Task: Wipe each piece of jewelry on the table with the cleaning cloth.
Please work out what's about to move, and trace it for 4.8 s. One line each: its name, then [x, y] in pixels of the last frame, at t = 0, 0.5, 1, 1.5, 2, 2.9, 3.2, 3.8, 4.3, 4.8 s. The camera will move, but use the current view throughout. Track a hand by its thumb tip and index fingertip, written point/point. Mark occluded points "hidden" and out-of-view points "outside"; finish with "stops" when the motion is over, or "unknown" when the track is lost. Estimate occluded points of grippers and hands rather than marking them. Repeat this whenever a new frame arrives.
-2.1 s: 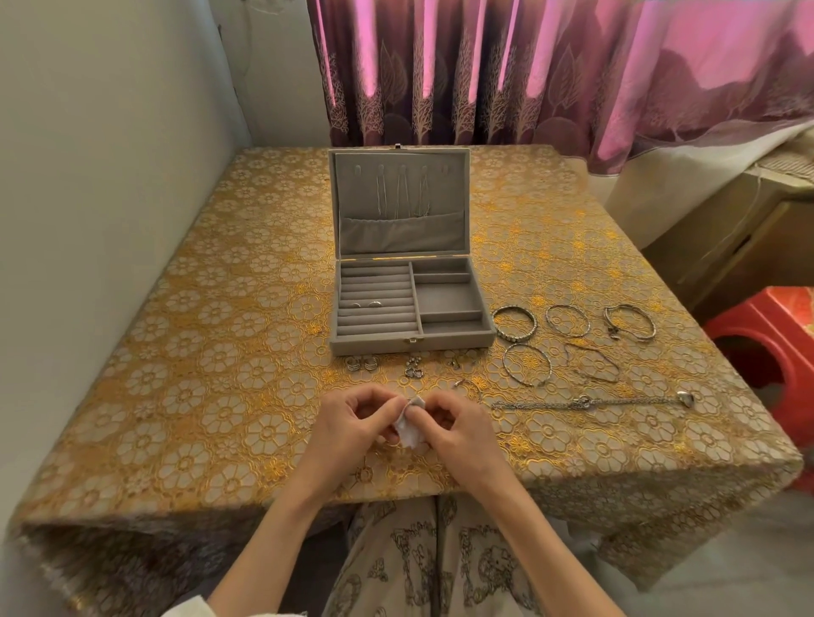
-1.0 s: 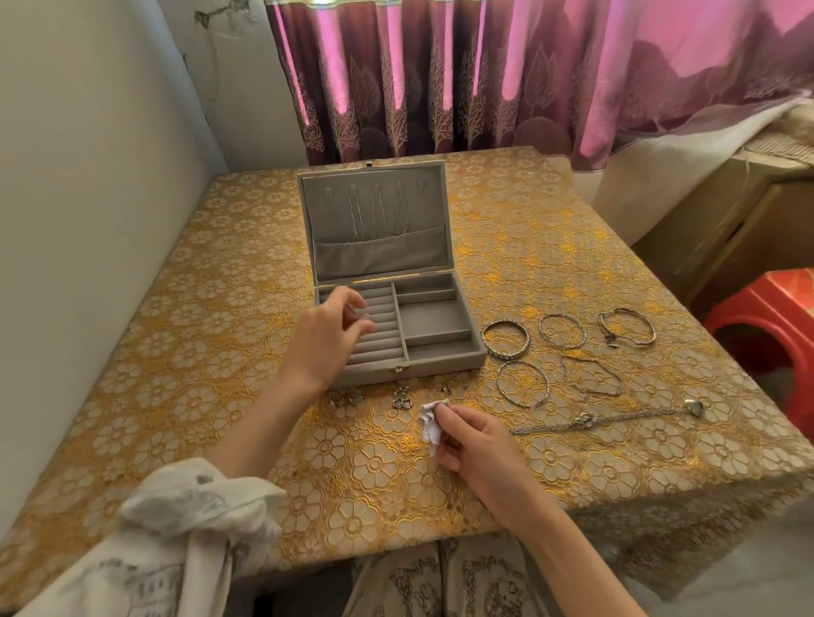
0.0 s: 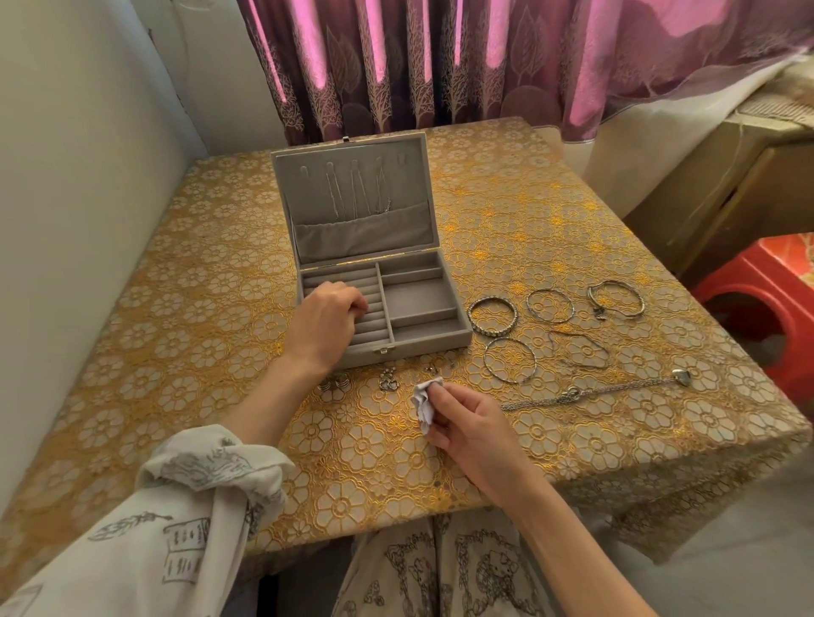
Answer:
white cleaning cloth: [424, 402] [423, 403] [408, 417] [398, 421] [379, 431] [369, 447] [373, 451] [382, 456] stops
small silver hoop earring: [326, 387] [326, 387] [326, 387] [321, 387] [365, 434] [362, 434] [366, 438] stops
left hand: [354, 300]/[364, 303] [344, 301]/[361, 290] [299, 377]/[301, 364] [327, 398]/[328, 393] [366, 445]/[370, 434] [364, 443]/[369, 434] [365, 448]/[371, 439] [369, 451]/[378, 441] stops
right hand: [427, 392]/[407, 400] [425, 389]/[411, 405] [411, 406]/[398, 420] [404, 411]/[391, 420] [379, 416]/[379, 416] [369, 442]/[359, 421] [372, 437]/[365, 433] [377, 437]/[369, 430] stops

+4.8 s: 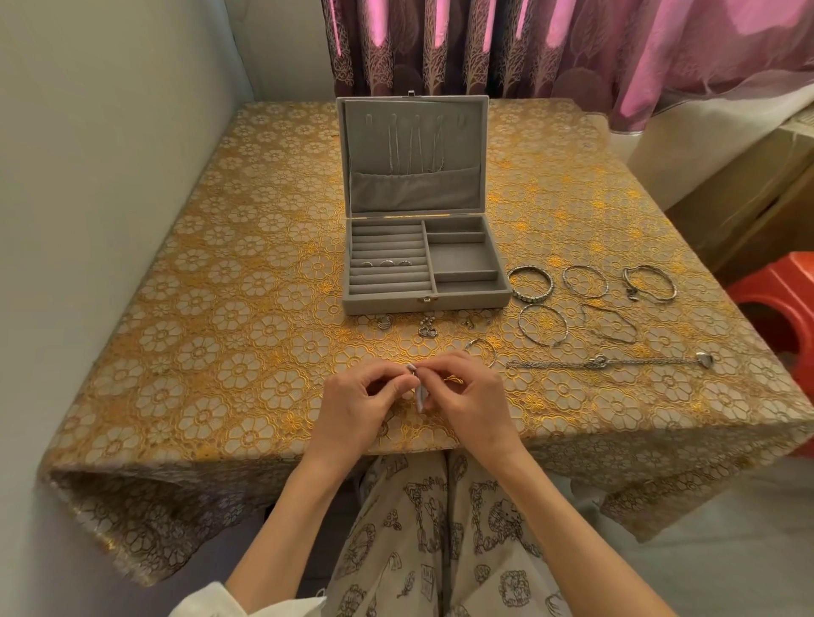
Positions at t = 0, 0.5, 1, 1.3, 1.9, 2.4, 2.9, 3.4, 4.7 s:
white cleaning cloth: [421, 394] [422, 389] [421, 386] [420, 388] [420, 392] [435, 367] [457, 260] [462, 244] [460, 253]
small silver hoop earring: [412, 368] [413, 367] [412, 366] [409, 366] [407, 369] [407, 367] [370, 240] hidden hidden
left hand: [415, 380]/[419, 373] [410, 379]/[417, 371] [407, 382]/[413, 366] [401, 379]/[412, 365] [402, 373]/[411, 358] [410, 368]/[405, 372] [371, 244]/[376, 230] [369, 237]/[363, 230] [348, 233]/[362, 228]
right hand: [418, 372]/[411, 362] [421, 370]/[414, 361] [421, 370]/[414, 359] [419, 369]/[413, 359] [417, 371]/[410, 363] [439, 354]/[433, 348] [458, 246]/[451, 245] [461, 236]/[458, 232] [459, 239]/[454, 240]

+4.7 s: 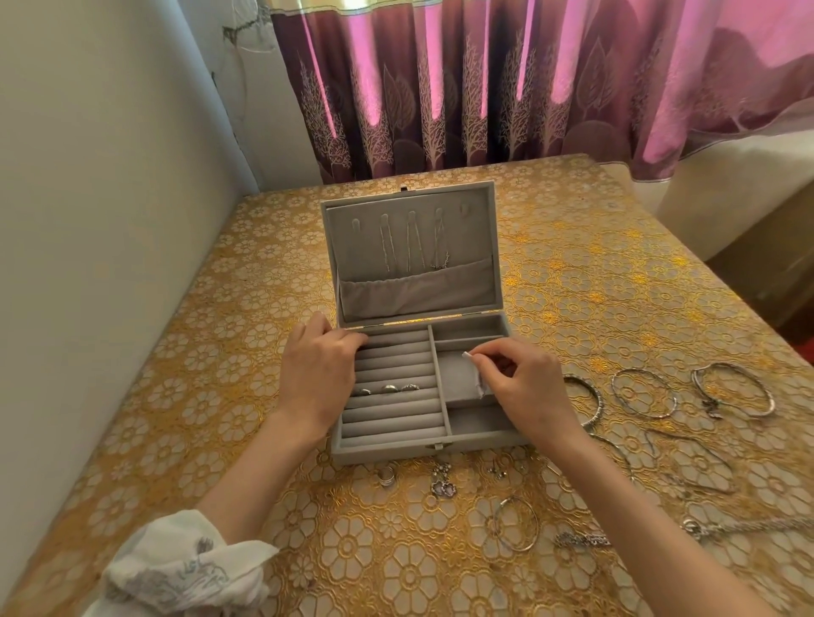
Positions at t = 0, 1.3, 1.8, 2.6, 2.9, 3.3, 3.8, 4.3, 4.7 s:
white cleaning cloth: [477, 371] [475, 374] [472, 373] [483, 544] [472, 552] [462, 559] [454, 574] [463, 584] [463, 578]
small silver hoop earring: [387, 476] [387, 476] [387, 476] [387, 476] [392, 477] [432, 537] [438, 537] [443, 538] [444, 542]
left hand: [342, 350]/[358, 342] [343, 351]/[366, 334] [348, 361]/[366, 332] [384, 504]/[378, 471] [388, 480]/[388, 469] [430, 549]/[435, 541] [435, 548]/[443, 539] [439, 553]/[445, 549] [439, 561]/[451, 542]
right hand: [474, 354]/[468, 355] [472, 357]/[469, 357] [469, 357]/[465, 356] [481, 525]/[473, 519] [468, 529]/[463, 519] [457, 537]/[452, 527] [448, 548]/[440, 536] [450, 547]/[442, 537] [455, 542]/[446, 533]

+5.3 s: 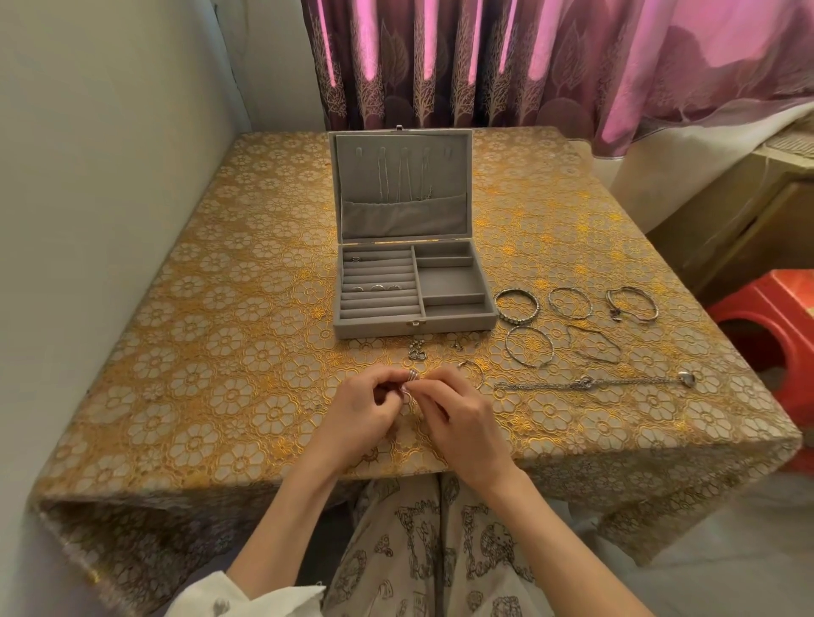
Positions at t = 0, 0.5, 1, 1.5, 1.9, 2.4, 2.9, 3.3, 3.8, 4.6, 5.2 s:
white cleaning cloth: hidden hidden [410, 389] [426, 389] [420, 399] [445, 290] [442, 266] [445, 267] [445, 268] [451, 263] [445, 357]
small silver hoop earring: [412, 375] [411, 375] [410, 373] [409, 373] [405, 371] [374, 250] hidden hidden hidden hidden [366, 257]
left hand: [396, 388]/[415, 373] [393, 385]/[415, 371] [403, 378]/[419, 367] [411, 381]/[406, 363] [402, 378]/[413, 354] [379, 256]/[374, 248] [373, 255]/[366, 253] [367, 256]/[368, 253] [359, 257]/[366, 255] [369, 260]/[380, 245] [409, 338]/[414, 328]
right hand: [416, 387]/[409, 382] [415, 389]/[410, 384] [415, 390]/[411, 386] [423, 375]/[419, 369] [415, 383]/[409, 376] [443, 281]/[438, 280] [443, 261]/[439, 262] [445, 260]/[441, 261] [445, 261]/[442, 264] [452, 257]/[447, 258] [446, 349]/[441, 344]

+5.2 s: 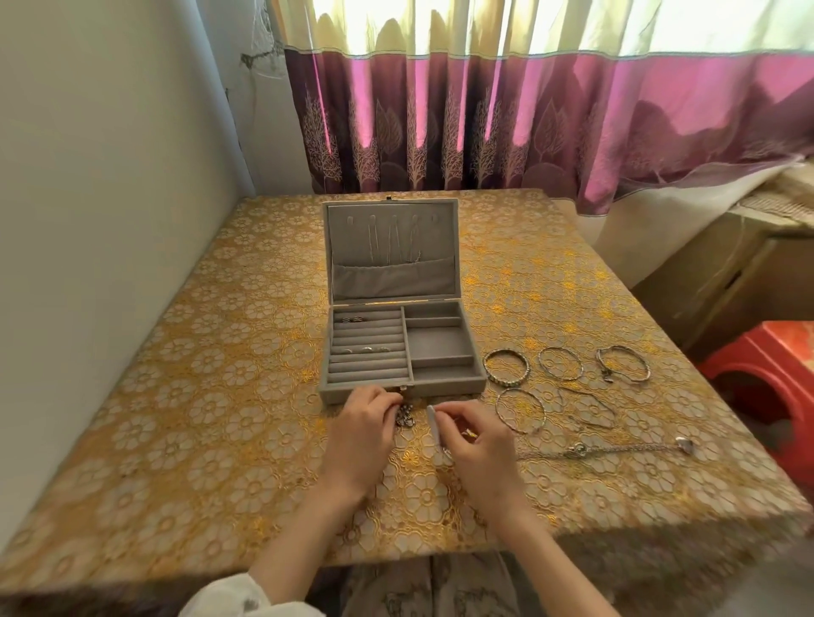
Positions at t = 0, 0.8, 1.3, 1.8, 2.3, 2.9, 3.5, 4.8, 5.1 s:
white cleaning cloth: [432, 425] [436, 438] [407, 443] [394, 464] [391, 462] [401, 458] [395, 453] [396, 461] [394, 463]
silver dangling earring: [402, 416] [385, 421] [394, 454] [390, 442] [389, 442] [381, 435] [390, 436] stops
left hand: [397, 403]/[402, 393] [385, 416]/[388, 415] [382, 442]/[393, 440] [380, 442]/[389, 441] [380, 441]/[392, 442] [374, 431]/[382, 429] [383, 437]/[390, 434] stops
right hand: [434, 416]/[429, 412] [432, 422]/[430, 419] [404, 433]/[399, 424] [391, 449]/[390, 448] [385, 449]/[391, 450] [398, 438]/[395, 434] [397, 440]/[396, 429] [384, 450]/[391, 451] [385, 448]/[392, 463]

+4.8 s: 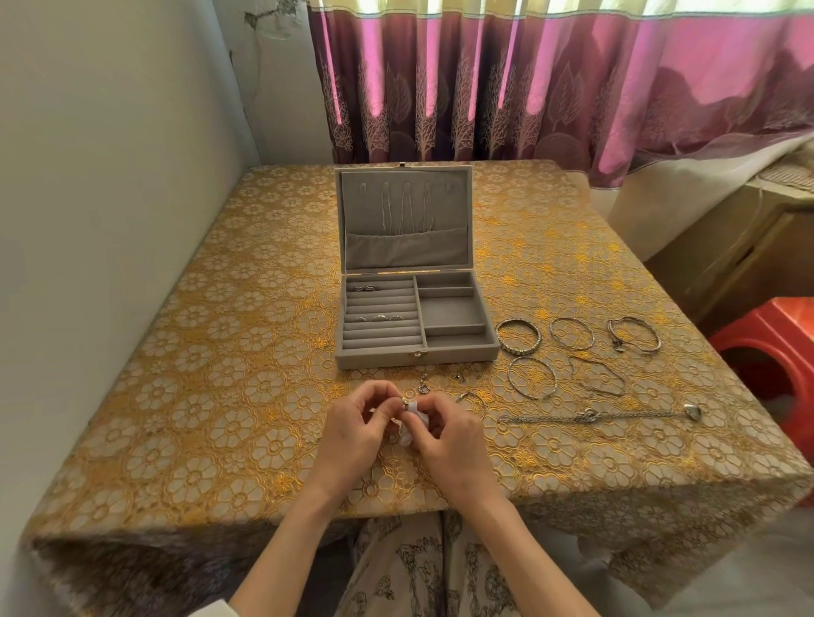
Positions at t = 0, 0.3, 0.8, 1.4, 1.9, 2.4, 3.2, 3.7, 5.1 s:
white cleaning cloth: [411, 422] [410, 424] [422, 412] [417, 412] [415, 411] [409, 416] [419, 410] [453, 339] [459, 286]
silver dangling earring: [406, 405] [406, 405] [394, 398] [409, 408] [408, 406] [403, 402] [406, 403] [387, 315] [398, 297]
left hand: [399, 401]/[405, 400] [398, 402]/[404, 402] [391, 396]/[396, 394] [403, 406]/[410, 401] [405, 406]/[409, 404] [397, 401]/[403, 403] [404, 396]/[407, 396] [378, 305]/[384, 299] [398, 277]/[398, 279]
right hand: [399, 412]/[406, 413] [401, 410]/[408, 424] [423, 392]/[411, 401] [412, 400]/[401, 397] [399, 416]/[398, 416] [396, 410]/[407, 432] [400, 412]/[409, 433] [441, 340]/[440, 358] [451, 284]/[455, 301]

